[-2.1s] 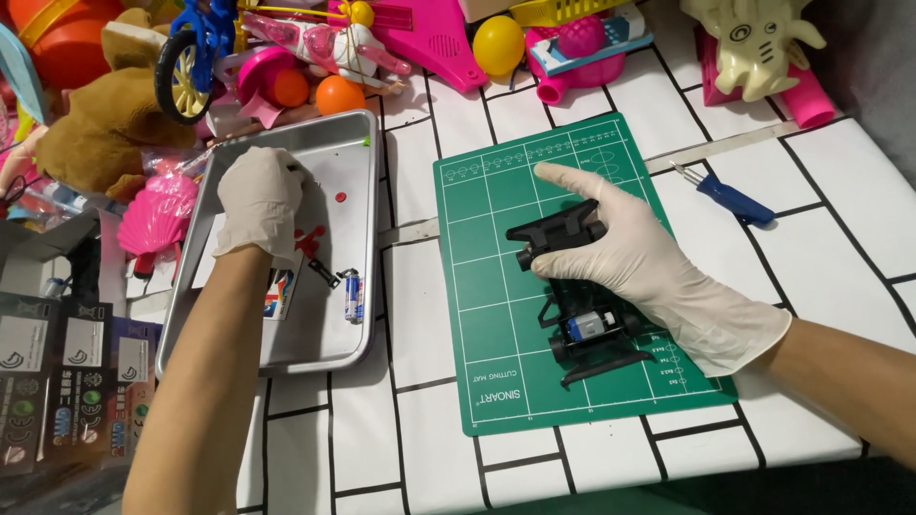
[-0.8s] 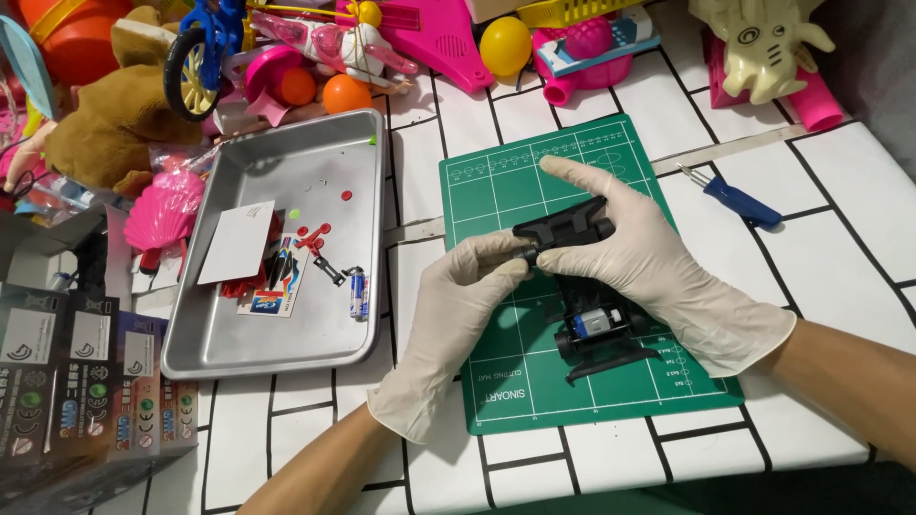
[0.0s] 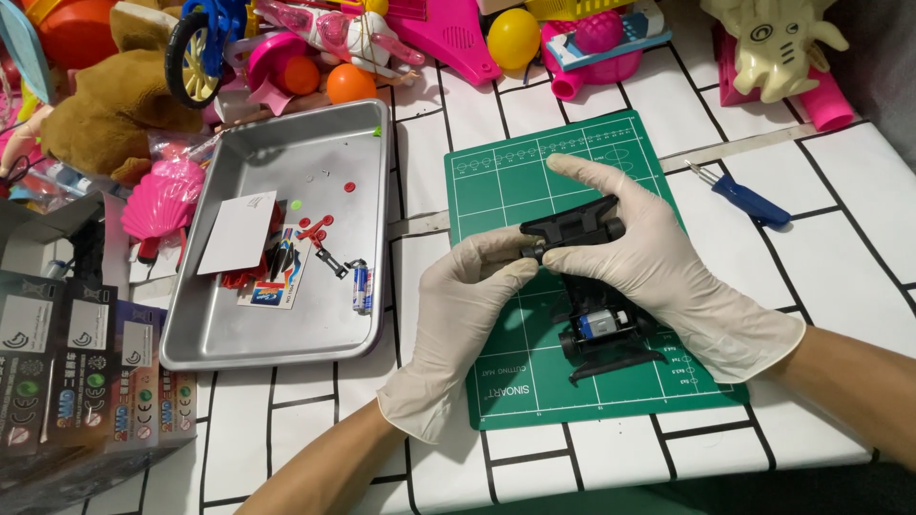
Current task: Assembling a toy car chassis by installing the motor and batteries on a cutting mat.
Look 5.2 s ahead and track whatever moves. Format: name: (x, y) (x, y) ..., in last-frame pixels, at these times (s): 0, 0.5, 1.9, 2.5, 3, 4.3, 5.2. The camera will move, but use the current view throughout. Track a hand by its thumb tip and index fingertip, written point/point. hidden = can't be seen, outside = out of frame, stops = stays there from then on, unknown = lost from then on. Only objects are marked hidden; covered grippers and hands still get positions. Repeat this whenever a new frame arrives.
right hand: (545, 261)/(552, 162) (545, 258)/(549, 166) (540, 265)/(556, 175) (534, 268)/(550, 176) (527, 264)/(548, 170) (526, 269)/(547, 177) (522, 267)/(540, 179)

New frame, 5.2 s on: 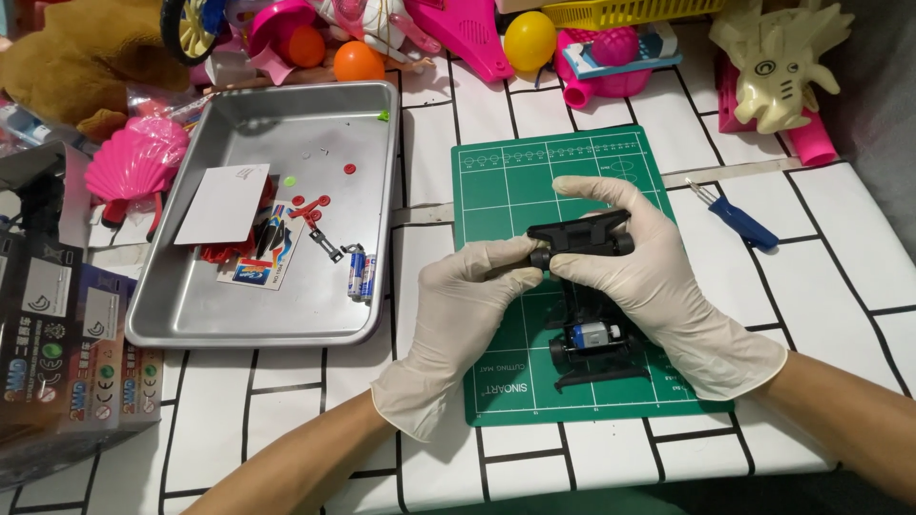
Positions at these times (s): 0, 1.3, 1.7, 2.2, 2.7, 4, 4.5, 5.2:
black toy car chassis: (588, 298) (588, 302) (587, 305) (588, 306) (588, 307) (569, 289) (556, 285) (556, 284)
small black tire: (540, 259) (541, 265) (540, 267) (540, 269) (540, 271) (529, 244) (518, 243) (518, 242)
left hand: (545, 277)/(529, 239) (537, 284)/(525, 257) (537, 293)/(523, 262) (536, 291)/(527, 262) (538, 291)/(526, 266) (526, 254)/(523, 230) (514, 244)/(518, 226) (512, 241)/(515, 234)
right hand: (536, 266)/(561, 180) (556, 267)/(562, 192) (555, 272)/(565, 201) (555, 273)/(565, 204) (552, 276)/(563, 210) (560, 243)/(558, 181) (582, 240)/(563, 190) (582, 253)/(565, 187)

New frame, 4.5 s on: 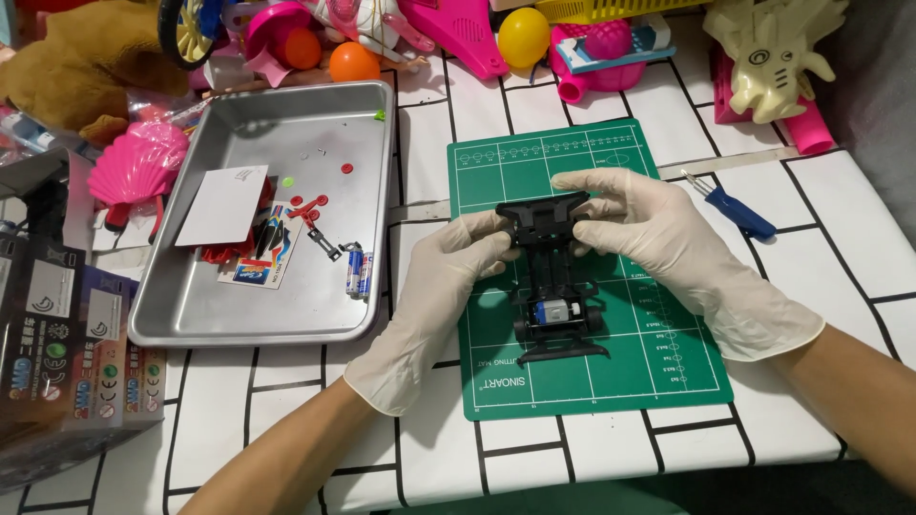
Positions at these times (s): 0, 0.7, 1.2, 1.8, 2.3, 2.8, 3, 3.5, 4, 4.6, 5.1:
right hand: (576, 232)/(556, 183) (576, 245)/(559, 180) (575, 246)/(558, 179) (579, 236)/(562, 171) (580, 233)/(562, 173) (582, 230)/(565, 170) stops

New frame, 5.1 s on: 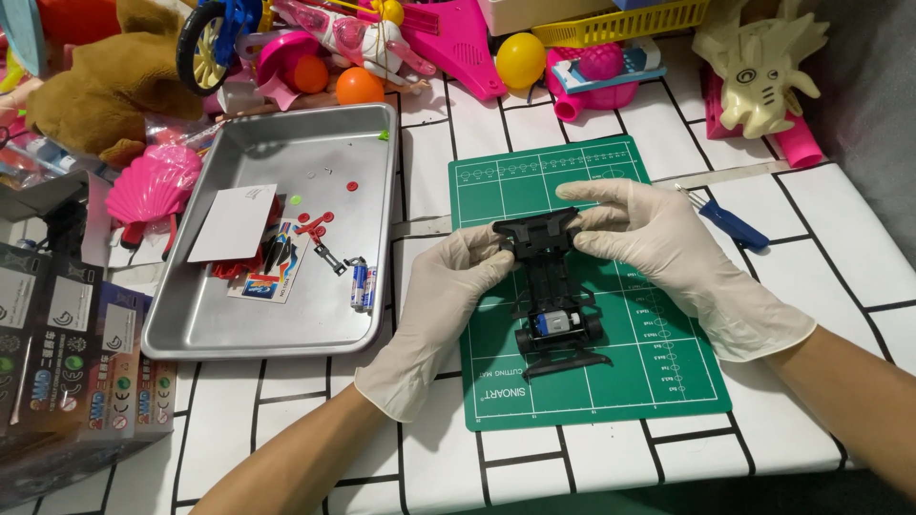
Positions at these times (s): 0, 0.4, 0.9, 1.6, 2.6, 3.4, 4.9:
blue and white AA battery: (369, 288) (369, 288) (369, 288) (369, 288) (368, 277) (361, 277) (548, 245)
left hand: (522, 253)/(511, 223) (516, 258)/(494, 207) (516, 266)/(502, 212) (353, 243)/(363, 240) (366, 299)/(364, 270) (354, 263)/(370, 250) (529, 250)/(528, 208)
right hand: (571, 245)/(566, 189) (569, 255)/(564, 190) (566, 256)/(553, 203) (581, 239)/(573, 212) (581, 240)/(572, 215) (583, 238)/(575, 213) (571, 252)/(566, 227)

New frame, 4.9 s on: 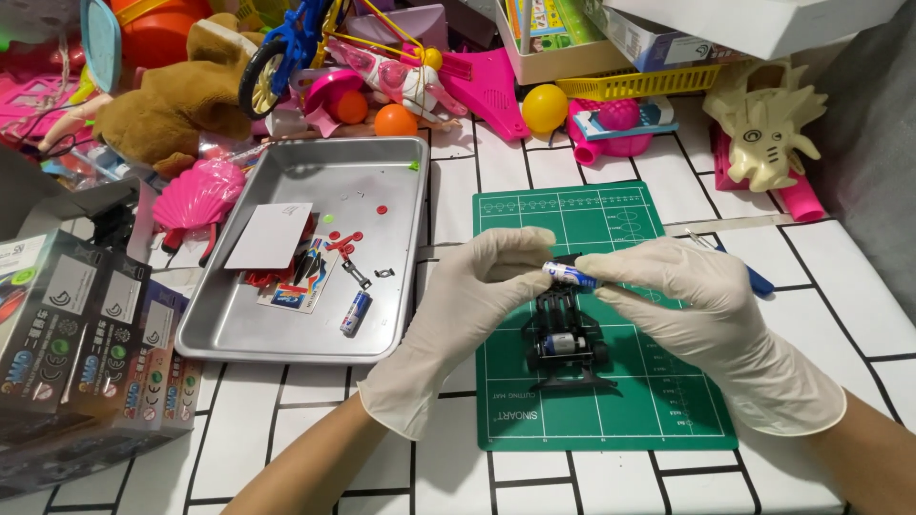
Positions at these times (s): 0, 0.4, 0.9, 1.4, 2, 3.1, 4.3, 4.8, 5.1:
blue and white AA battery: (570, 275) (599, 282) (606, 281) (612, 279) (577, 302) (560, 298) (560, 303) stops
left hand: (550, 279)/(550, 241) (549, 368)/(526, 238) (558, 374)/(530, 223) (561, 377)/(528, 225) (555, 371)/(527, 247) (554, 369)/(539, 252) (557, 367)/(537, 250) (520, 317)/(516, 238) (356, 284)/(355, 275)
right hand: (590, 284)/(586, 260) (619, 290)/(606, 270) (623, 291)/(613, 269) (631, 289)/(621, 267) (589, 310)/(580, 293) (576, 314)/(554, 306) (576, 319)/(550, 322) (595, 285)/(573, 278) (595, 287)/(578, 276)

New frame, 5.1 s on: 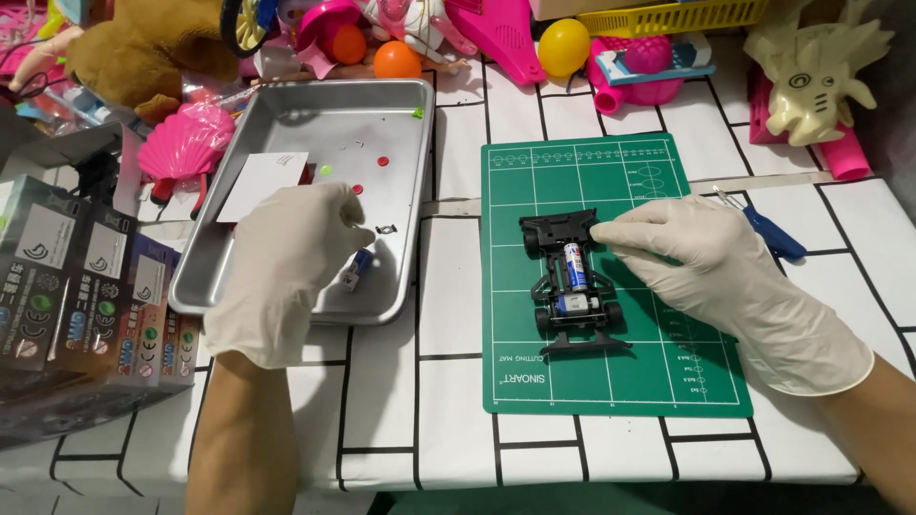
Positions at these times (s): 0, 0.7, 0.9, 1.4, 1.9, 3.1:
blue and white AA battery: (356, 269) (388, 249) (464, 245) (554, 267) (565, 248) (556, 267)
left hand: (356, 238)/(355, 229) (381, 255)/(397, 247) (472, 245)/(475, 219) (556, 252)/(549, 241) (570, 248)/(559, 241) (551, 281)/(535, 195)
right hand: (614, 246)/(596, 234) (621, 240)/(607, 227) (613, 243)/(600, 229) (575, 289)/(562, 266) (579, 270)/(563, 263) (567, 276)/(549, 268)

